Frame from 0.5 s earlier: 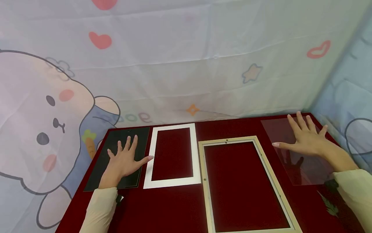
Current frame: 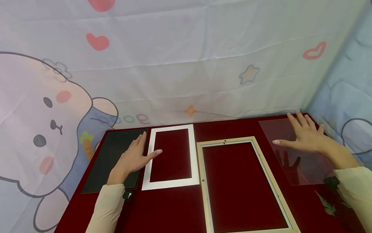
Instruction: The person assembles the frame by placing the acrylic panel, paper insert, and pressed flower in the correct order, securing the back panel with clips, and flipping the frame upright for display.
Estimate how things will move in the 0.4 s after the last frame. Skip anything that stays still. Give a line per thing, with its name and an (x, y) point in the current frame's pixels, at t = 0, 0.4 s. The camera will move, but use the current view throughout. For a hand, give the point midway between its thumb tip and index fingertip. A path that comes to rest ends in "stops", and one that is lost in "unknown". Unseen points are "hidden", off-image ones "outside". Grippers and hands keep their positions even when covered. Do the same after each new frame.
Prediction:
left hand: (153, 140) (163, 135)

